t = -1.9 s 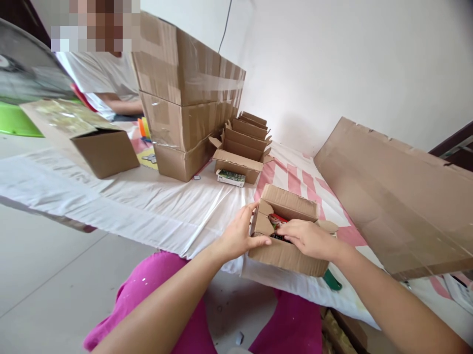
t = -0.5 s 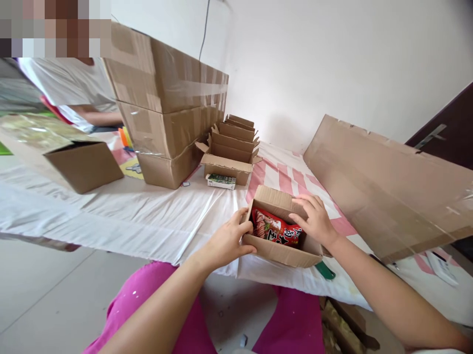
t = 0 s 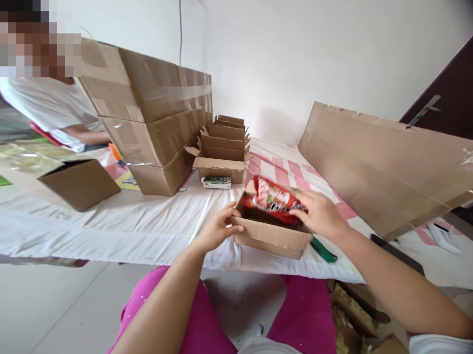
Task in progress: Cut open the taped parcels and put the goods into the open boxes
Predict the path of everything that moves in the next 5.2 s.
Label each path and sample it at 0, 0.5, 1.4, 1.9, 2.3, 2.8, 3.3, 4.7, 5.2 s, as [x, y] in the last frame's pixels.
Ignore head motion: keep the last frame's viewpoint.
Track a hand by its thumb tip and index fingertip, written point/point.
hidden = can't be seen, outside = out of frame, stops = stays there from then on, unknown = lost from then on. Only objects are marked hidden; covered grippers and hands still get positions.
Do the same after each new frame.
small brown cardboard box: [273, 226] [256, 200] [262, 212] [242, 205] [226, 199] [206, 192] [214, 186] stops
red snack packet: [275, 201] [307, 223] [302, 245] [302, 245] [302, 245] [302, 245] [292, 240] [297, 245] [296, 175]
left hand: [243, 227]/[238, 222] [216, 213]/[210, 208] [229, 220]/[222, 213] unknown
right hand: [291, 210]/[292, 201] [309, 226]/[308, 224] [301, 224]/[304, 222] [420, 260]/[420, 266] [407, 268]/[410, 276] [339, 253]/[341, 248] [293, 258]/[304, 238] [301, 262]/[303, 258] [308, 189]/[307, 183]

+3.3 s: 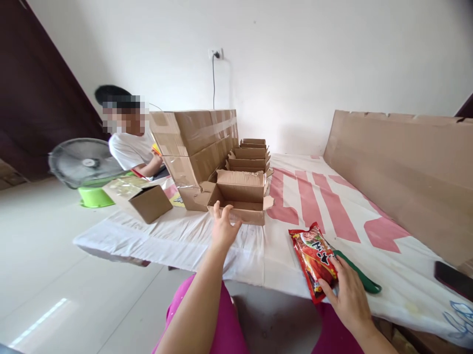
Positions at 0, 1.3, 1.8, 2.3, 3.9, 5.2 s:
small brown cardboard box: [238, 202] [235, 189] stops
red snack packet: [315, 258] [322, 264] [316, 188] [279, 234] [231, 209] [229, 207]
left hand: [239, 221]/[233, 207] [298, 249]/[293, 234] [305, 197]/[300, 194] unknown
right hand: [321, 281]/[332, 258] [329, 285]/[333, 282] [332, 202]/[331, 195] [300, 247]/[297, 234] [288, 245]/[285, 246] [290, 245]/[286, 247]

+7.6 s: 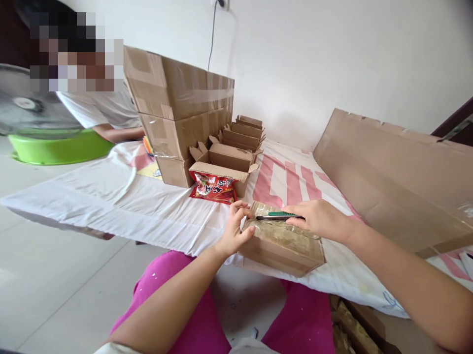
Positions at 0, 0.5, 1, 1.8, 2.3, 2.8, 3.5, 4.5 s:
cardboard parcel with yellowish tape: [282, 239] [286, 241] [287, 243] [290, 245] [285, 246] [282, 248] [284, 258] [284, 267]
green utility knife: [279, 215] [293, 215] [308, 214] [339, 212] [338, 266] hidden hidden hidden
left hand: [256, 226]/[251, 220] [258, 226]/[255, 219] [259, 224]/[254, 229] [258, 226]/[255, 231] [252, 221]/[257, 228] [239, 211]/[247, 213] [255, 241]/[253, 209] [256, 235]/[256, 220]

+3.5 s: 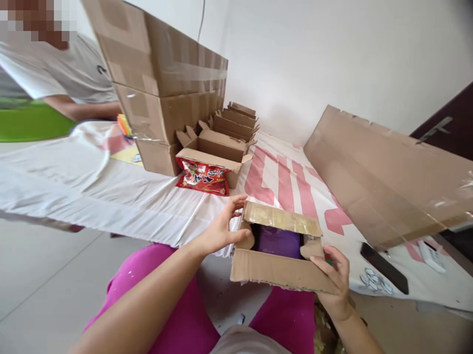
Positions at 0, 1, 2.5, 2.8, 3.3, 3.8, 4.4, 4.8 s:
cardboard parcel with yellowish tape: [279, 248] [281, 256] [278, 255] [282, 255] [275, 236] [276, 235] [268, 235] [270, 235]
left hand: [251, 232]/[248, 200] [252, 226]/[251, 211] [253, 229]/[248, 215] [250, 227]/[249, 215] [248, 204]/[243, 204] [245, 216]/[239, 214] [253, 224]/[255, 209] [250, 225]/[253, 214]
right hand: [314, 270]/[312, 258] [294, 241]/[290, 235] [269, 230]/[266, 235] [338, 197]/[335, 192] [335, 228]/[328, 222] [293, 260]/[293, 238] [282, 220]/[276, 214] [270, 238]/[264, 240]

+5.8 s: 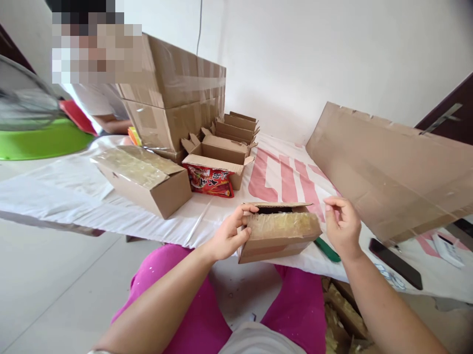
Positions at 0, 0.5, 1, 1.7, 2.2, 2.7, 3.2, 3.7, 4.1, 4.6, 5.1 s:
left hand: [252, 228]/[256, 213] [251, 225]/[257, 213] [258, 231]/[262, 227] [263, 238]/[261, 230] stops
right hand: [329, 207]/[327, 202] [355, 277]/[351, 274] [341, 267]/[341, 262] [305, 234]/[302, 237] [302, 219]/[296, 213] [288, 213]/[284, 207] [295, 217]/[289, 224] [299, 224]/[299, 234] [300, 224]/[304, 230] [293, 227]/[284, 227] [303, 231]/[298, 236]

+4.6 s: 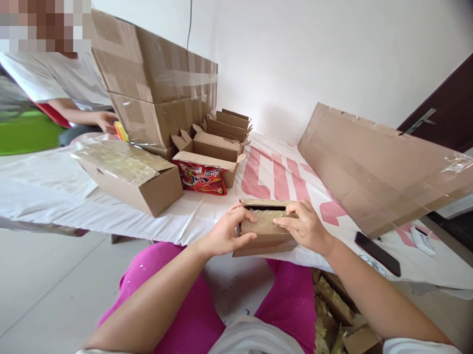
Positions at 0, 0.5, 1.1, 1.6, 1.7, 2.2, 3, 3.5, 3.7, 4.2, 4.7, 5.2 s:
cardboard parcel with yellowish tape: [267, 228] [269, 228] [272, 230] [276, 230] [277, 231] [279, 231] [277, 231] [280, 231] [287, 230] [280, 231] [278, 232] [277, 234]
purple packet: hidden hidden hidden hidden hidden hidden hidden hidden [276, 224] [276, 224] [276, 224] [267, 226]
left hand: [256, 235]/[254, 225] [257, 235]/[254, 226] [257, 238]/[256, 227] [259, 239]/[257, 229] [259, 239]/[257, 229] [259, 240]/[258, 231] [255, 233]/[255, 224] [255, 231]/[259, 217] [257, 238]/[266, 221] [260, 242]/[271, 239] [258, 249]/[256, 240] [256, 245]/[256, 237]
right hand: [284, 221]/[276, 221] [294, 225]/[289, 230] [302, 225]/[298, 229] [314, 229]/[310, 232] [315, 229]/[311, 232] [324, 232]/[319, 234] [339, 264]/[339, 257] [322, 335]/[318, 341] [320, 337]/[313, 340] [338, 317]/[335, 322] [285, 227]/[278, 224] [273, 227]/[274, 231]

